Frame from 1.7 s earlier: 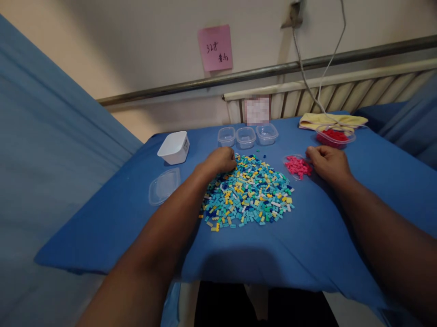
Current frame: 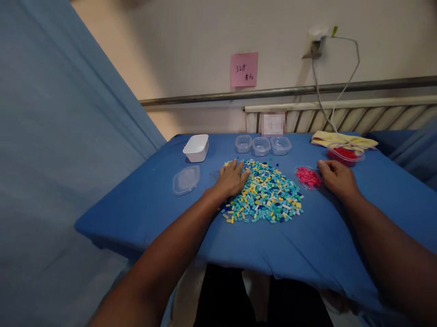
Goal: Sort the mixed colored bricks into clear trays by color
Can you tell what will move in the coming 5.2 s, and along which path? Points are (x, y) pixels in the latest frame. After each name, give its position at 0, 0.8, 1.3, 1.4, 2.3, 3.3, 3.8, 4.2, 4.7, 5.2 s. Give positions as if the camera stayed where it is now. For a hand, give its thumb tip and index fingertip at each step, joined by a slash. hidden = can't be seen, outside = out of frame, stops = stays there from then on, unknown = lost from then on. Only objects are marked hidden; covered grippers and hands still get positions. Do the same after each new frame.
pile of mixed blue, yellow and white bricks: (263, 193) (254, 189) (254, 189) (254, 189) (256, 191) (253, 198) (255, 190) (255, 189) (250, 187) (253, 183)
clear shallow tray of pink bricks: (309, 177) (308, 174) (310, 172) (317, 175) (371, 185) stops
left hand: (249, 171)/(242, 163) (225, 156)/(227, 163) (222, 158)/(223, 167) (222, 158)/(222, 167) (233, 164)/(238, 168) (230, 161)/(235, 166) (258, 207)/(257, 188) (240, 193)/(235, 178) (271, 222)/(260, 191) (270, 206)/(263, 184)
right hand: (317, 162)/(316, 167) (299, 178)/(317, 163) (307, 178)/(321, 174) (313, 179)/(329, 176) (273, 166)/(273, 159) (236, 180)/(228, 171) (277, 208)/(269, 185) (243, 204)/(242, 183) (266, 191)/(258, 179) (275, 190)/(269, 176)

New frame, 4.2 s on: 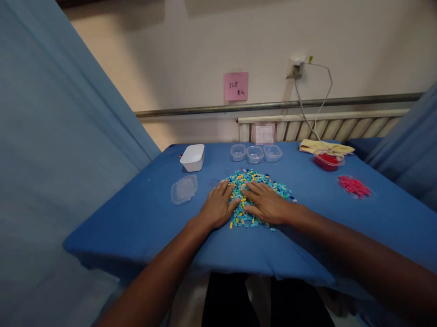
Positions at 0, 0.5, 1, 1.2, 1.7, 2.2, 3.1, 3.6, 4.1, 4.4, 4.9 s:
clear plastic lid: (184, 189) (184, 189) (184, 189) (184, 189) (184, 189) (184, 189) (184, 189) (187, 188) (205, 183) (218, 179) (298, 173)
left hand: (239, 200)/(233, 186) (271, 225)/(258, 197) (268, 210)/(260, 190) (258, 206)/(249, 189) (269, 215)/(262, 194) (256, 194)/(248, 183) (250, 201)/(245, 189) (188, 187)/(182, 180) unknown
right hand: (243, 210)/(240, 191) (263, 197)/(255, 186) (272, 196)/(265, 182) (260, 205)/(252, 188) (268, 205)/(257, 190) unknown

